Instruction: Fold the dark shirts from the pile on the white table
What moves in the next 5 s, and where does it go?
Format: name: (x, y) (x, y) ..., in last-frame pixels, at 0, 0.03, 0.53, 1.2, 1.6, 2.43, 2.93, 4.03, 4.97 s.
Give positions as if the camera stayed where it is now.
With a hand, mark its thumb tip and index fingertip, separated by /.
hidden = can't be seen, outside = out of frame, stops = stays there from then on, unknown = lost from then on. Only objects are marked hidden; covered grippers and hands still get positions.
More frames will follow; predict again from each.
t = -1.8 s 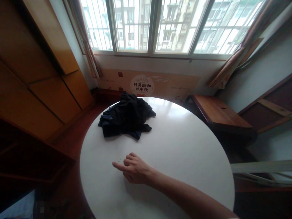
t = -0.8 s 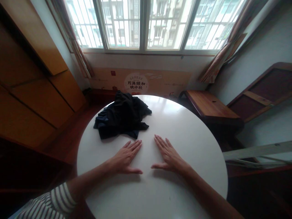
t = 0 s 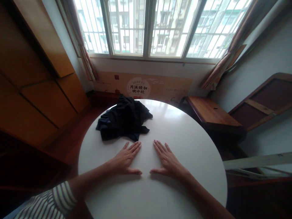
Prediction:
black polo shirt with white sleeve stripes: (129, 114) (129, 114) (130, 115) (158, 174) (160, 162) (150, 149) (145, 141) (144, 165) (155, 141)
left hand: (141, 175)/(143, 147) (141, 176)/(143, 148) (135, 114)/(129, 117) (153, 152)/(152, 150) (141, 163)/(145, 154) (114, 143)/(117, 142) (127, 101)/(126, 100) (135, 127)/(133, 122) (137, 150)/(139, 139)
right hand: (151, 172)/(153, 143) (151, 172)/(152, 144) (158, 150)/(159, 154) (167, 147)/(164, 144) (177, 139)/(173, 130) (196, 147)/(192, 146) (195, 127)/(198, 126) (172, 134)/(175, 128) (155, 180)/(151, 161)

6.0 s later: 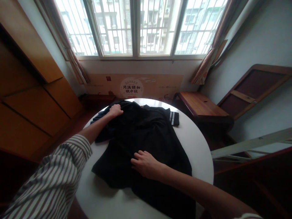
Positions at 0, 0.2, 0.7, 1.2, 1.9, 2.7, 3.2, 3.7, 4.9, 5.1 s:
black polo shirt with white sleeve stripes: (147, 149) (148, 151) (147, 152) (145, 148) (146, 152) (150, 155) (149, 154) (150, 155) (152, 157) (152, 159)
left hand: (123, 112)/(121, 110) (122, 104)/(121, 102) (125, 110)/(122, 105) (130, 103)/(130, 100) (137, 118)/(135, 108) (141, 118)/(140, 110) unknown
right hand: (132, 172)/(134, 165) (137, 194)/(139, 189) (154, 113)/(154, 115) (148, 109)/(148, 109) (163, 117)/(165, 112) (165, 125)/(165, 120) (150, 212)/(135, 180) (153, 124)/(152, 119) outside/(169, 190) outside/(173, 197)

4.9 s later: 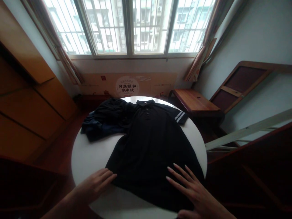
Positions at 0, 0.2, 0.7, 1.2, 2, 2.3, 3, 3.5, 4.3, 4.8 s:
black polo shirt with white sleeve stripes: (151, 151) (152, 152) (154, 156) (153, 153) (152, 150) (151, 147) (151, 148) (151, 148) (152, 149) (147, 146)
left hand: (106, 181)/(119, 178) (108, 190)/(118, 188) (146, 134)/(146, 134) (151, 135)/(151, 127) (151, 135)/(151, 127) (151, 135)/(151, 128) (126, 119)/(128, 114) (118, 101)/(115, 103) (116, 107)/(114, 105) (114, 108)/(109, 107)
right hand: (181, 216)/(168, 178) outside/(172, 184) (184, 119)/(184, 120) unknown

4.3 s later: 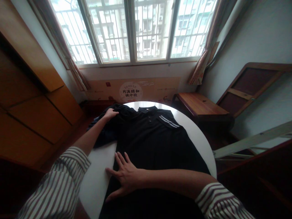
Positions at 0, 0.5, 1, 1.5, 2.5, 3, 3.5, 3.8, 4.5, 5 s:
black polo shirt with white sleeve stripes: (155, 156) (150, 153) (148, 151) (151, 153) (153, 159) (153, 165) (151, 161) (151, 161) (150, 157) (153, 157)
left hand: (119, 113)/(117, 111) (117, 114)/(113, 112) (118, 113)/(115, 109) (128, 154)/(128, 154) (102, 205)/(112, 202) (110, 167)/(107, 171) (116, 115)/(113, 114) (129, 116)/(132, 111) (130, 111)/(129, 110) (132, 136)/(131, 136)
right hand: (108, 207)/(105, 170) (133, 111)/(133, 110) (131, 106)/(133, 104) (152, 145)/(150, 146) outside (165, 197)/(166, 191) (116, 191)/(110, 171) (116, 190)/(111, 170) (126, 193)/(118, 173) (177, 180)/(172, 174)

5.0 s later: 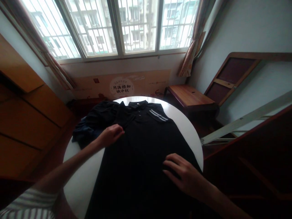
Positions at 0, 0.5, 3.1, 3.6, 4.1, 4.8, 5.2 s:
black polo shirt with white sleeve stripes: (144, 152) (147, 156) (143, 157) (147, 150) (152, 142) (149, 133) (148, 132)
left hand: (123, 133)/(122, 133) (90, 218)/(106, 214) unknown
right hand: (167, 171)/(162, 166) (197, 184)/(208, 163) (236, 212)/(218, 201) unknown

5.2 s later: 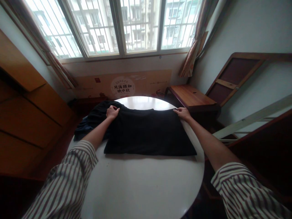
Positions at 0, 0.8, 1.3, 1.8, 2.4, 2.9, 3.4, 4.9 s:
black polo shirt with white sleeve stripes: (149, 132) (150, 134) (151, 145) (151, 145) (150, 144) (160, 142) (172, 141) (172, 141)
left hand: (119, 108)/(116, 108) (106, 155)/(114, 154) (140, 144)/(144, 138) (124, 133)/(125, 125) (123, 144)/(123, 141) (141, 127)/(142, 119) (184, 136)/(182, 123) (173, 171)/(163, 160)
right hand: (172, 109)/(176, 111) (203, 155)/(190, 154) (161, 138)/(156, 129) (168, 122)/(168, 117) (138, 137)/(136, 130) (149, 118)/(142, 118) (171, 123)/(171, 122) (199, 165)/(195, 147)

